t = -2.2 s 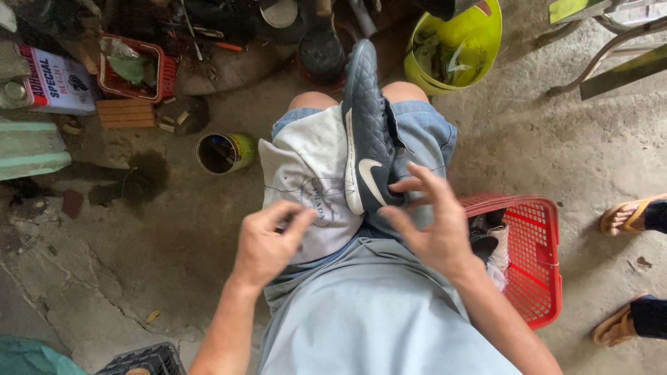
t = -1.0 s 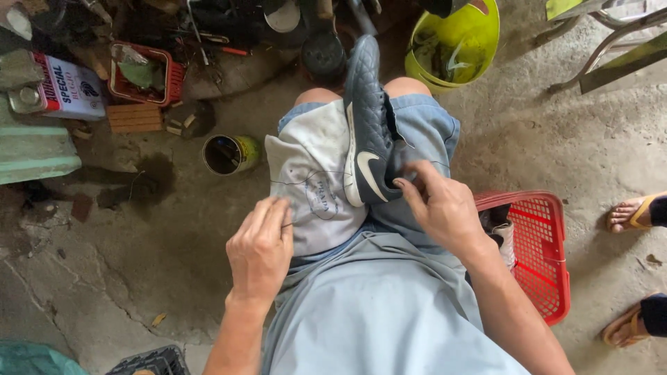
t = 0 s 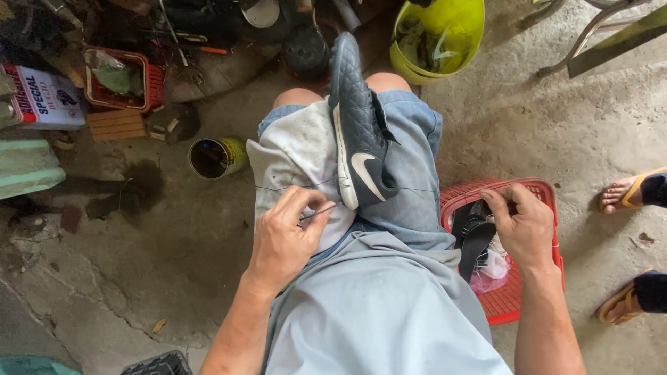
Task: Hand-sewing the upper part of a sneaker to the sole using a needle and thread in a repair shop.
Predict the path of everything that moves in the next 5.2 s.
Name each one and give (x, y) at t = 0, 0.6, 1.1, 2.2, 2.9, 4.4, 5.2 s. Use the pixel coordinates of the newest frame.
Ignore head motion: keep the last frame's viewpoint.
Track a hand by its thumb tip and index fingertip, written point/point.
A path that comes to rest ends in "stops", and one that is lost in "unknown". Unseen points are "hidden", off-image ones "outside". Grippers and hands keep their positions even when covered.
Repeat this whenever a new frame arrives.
dark sneaker with white swoosh: (357, 122) (352, 121) (348, 116) (343, 122) (344, 146) stops
metal sewing awl needle: (316, 213) (325, 202) (320, 229) (314, 210) (241, 212) (306, 214) outside
black sewing thread: (417, 191) (273, 190) (289, 187) (300, 184) (287, 201) hidden hidden
left hand: (330, 206)/(324, 207) (335, 188)/(335, 183) (335, 213)/(327, 234) (325, 204)/(325, 204) (245, 213)/(235, 199) (309, 232)/(313, 212) outside
right hand: (486, 193)/(504, 211) (369, 215)/(380, 177) (337, 200)/(362, 204) (348, 201)/(372, 202) (424, 183)/(425, 198) (508, 146)/(503, 171) outside

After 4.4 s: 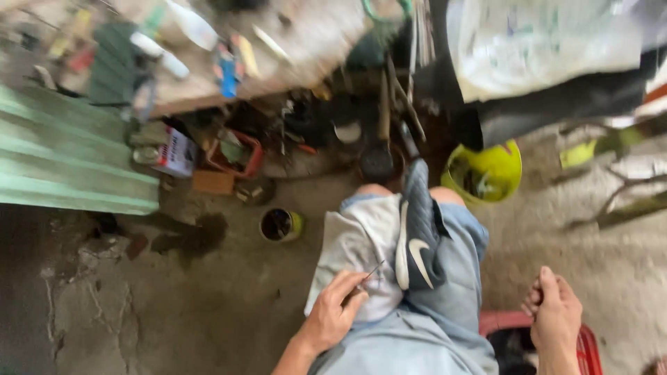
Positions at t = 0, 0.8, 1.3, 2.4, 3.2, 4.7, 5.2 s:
dark sneaker with white swoosh: (419, 227) (419, 227) (419, 227) (419, 227) (410, 213) (408, 198) (417, 192)
metal sewing awl needle: (365, 279) (261, 62) (274, 49) (279, 213) (356, 279) (373, 260) (370, 257)
left hand: (364, 295)/(370, 279) (266, 83)/(263, 65) (282, 77)/(280, 60) (279, 232)/(279, 225) (356, 287)/(365, 272) (357, 276)/(371, 266) (359, 264)/(384, 255)
right hand: (544, 269)/(540, 291) (297, 83)/(306, 62) (289, 75)/(291, 67) (533, 241)/(554, 215) (393, 276)/(409, 277) (394, 269)/(398, 264) (392, 264)/(395, 254)

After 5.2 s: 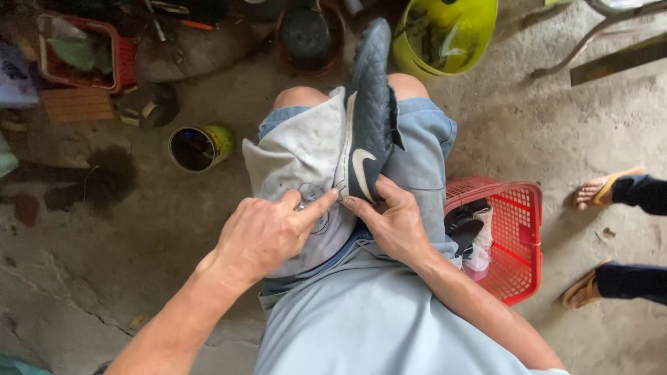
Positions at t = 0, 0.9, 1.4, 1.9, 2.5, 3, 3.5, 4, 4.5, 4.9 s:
dark sneaker with white swoosh: (370, 112) (371, 105) (368, 113) (359, 132) (362, 133) (366, 126) stops
metal sewing awl needle: (318, 202) (323, 199) (331, 194) (317, 196) hidden hidden (331, 195) (263, 226) (298, 207) (327, 190)
black sewing thread: hidden hidden hidden hidden hidden hidden hidden (314, 209) (328, 201) (334, 220)
left hand: (306, 216)/(335, 195) (312, 211)/(343, 192) (323, 210)/(333, 191) (304, 207)/(306, 206) (316, 202)/(316, 207) (318, 184)/(316, 191) (333, 200)/(317, 203) (302, 236)/(246, 243) (320, 203)/(311, 224) (333, 195)/(332, 180)
right hand: (347, 198)/(348, 184) (353, 199)/(352, 180) (358, 200)/(356, 180) (439, 236)/(436, 231) (369, 184)/(355, 167) (347, 185)/(341, 170) (377, 186)/(361, 172) (374, 186)/(379, 175) (444, 168)/(467, 165) (355, 213)/(391, 150)

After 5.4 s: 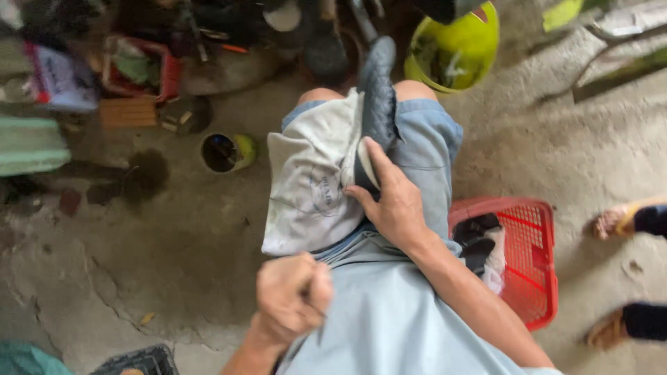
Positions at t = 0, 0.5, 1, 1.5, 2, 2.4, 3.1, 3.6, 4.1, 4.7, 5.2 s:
dark sneaker with white swoosh: (375, 115) (377, 126) (377, 126) (375, 125) stops
metal sewing awl needle: (311, 220) (283, 284) (305, 288) (352, 213) (341, 227) (339, 236) (338, 196) (323, 200) (212, 284) (293, 216) (261, 216)
black sewing thread: (325, 214) (307, 220) (313, 212) (486, 144) (343, 198) (332, 193) (338, 186) (326, 179) (320, 195) (310, 183) (309, 184)
left hand: (324, 280)/(314, 300) (318, 286)/(317, 289) (344, 295)/(350, 284) (365, 205)/(364, 182) (345, 209)/(349, 201) (340, 209)/(346, 200) (340, 192)/(345, 171) (332, 190)/(332, 185) (241, 292)/(230, 289) (307, 212)/(301, 203) (280, 200)/(280, 190)
right hand: (349, 192)/(369, 143) (414, 196)/(414, 176) (402, 222)/(425, 225) (550, 138)/(558, 148) (357, 202)/(374, 192) (364, 196)/(380, 199) (368, 197)/(378, 194) (366, 196)/(378, 195) (361, 192)/(387, 195) (418, 191)/(432, 197) (415, 184)/(429, 193)

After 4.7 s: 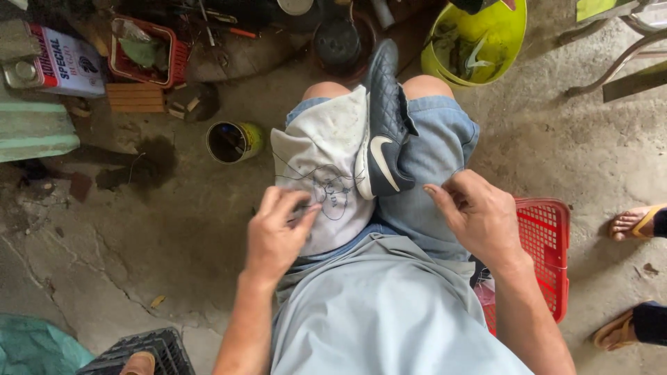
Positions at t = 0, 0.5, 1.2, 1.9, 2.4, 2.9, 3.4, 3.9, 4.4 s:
dark sneaker with white swoosh: (384, 121) (384, 121) (384, 121) (388, 118) (388, 124) (383, 117) (388, 93) (387, 96) (392, 99)
metal sewing awl needle: (299, 213) (265, 214) (52, 283) (345, 219) (365, 215) (312, 217) (326, 184) (341, 161) (344, 157)
black sewing thread: (318, 181) (316, 183) (319, 198) (442, 180) (449, 176) (324, 193) hidden hidden hidden
left hand: (314, 209)/(308, 200) (286, 197)/(286, 187) (90, 264)/(87, 265) (353, 201)/(359, 193) (370, 198)/(383, 193) (318, 221)/(317, 195) (317, 204)/(325, 182) (319, 184)/(337, 170) (316, 180)/(342, 166)
right hand: (431, 189)/(446, 196) (428, 182)/(442, 191) (428, 183)/(451, 193) (561, 141)/(536, 172) (518, 135)/(510, 160) (367, 198)/(382, 185) (352, 162)/(367, 155) (362, 161)/(370, 151) (362, 163)/(370, 161)

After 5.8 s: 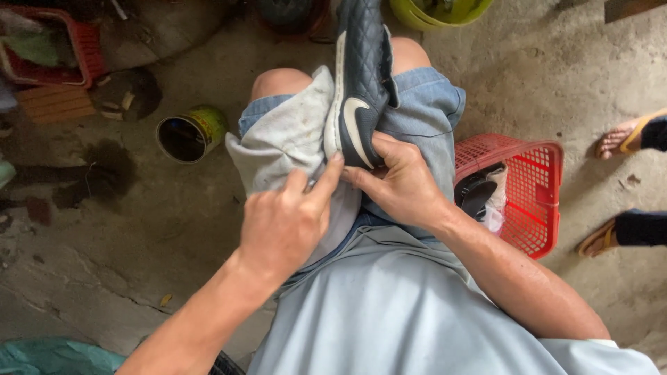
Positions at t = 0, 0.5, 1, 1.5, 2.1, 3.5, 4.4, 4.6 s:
dark sneaker with white swoosh: (361, 79) (339, 100) (334, 136) (339, 156) (351, 130) (369, 128) stops
metal sewing awl needle: (314, 181) (291, 194) (285, 204) hidden hidden (286, 238) (326, 195) (320, 232)
black sewing thread: hidden (301, 219) (305, 261) (307, 257) (318, 225) (331, 230) (453, 185) (453, 183)
left hand: (318, 192)/(337, 159) (281, 209)/(286, 205) (283, 215)/(279, 216) (290, 213)/(284, 216) (305, 203)/(296, 206) (327, 224)/(318, 222) (331, 200)/(353, 185) (338, 231)/(339, 230)
right hand: (343, 168)/(347, 159) (515, 130)/(508, 128) (407, 208)/(405, 203) (358, 200)/(347, 187) (361, 172)/(345, 154) (463, 148)/(482, 129) (351, 214)/(380, 135) (349, 213)/(372, 138)

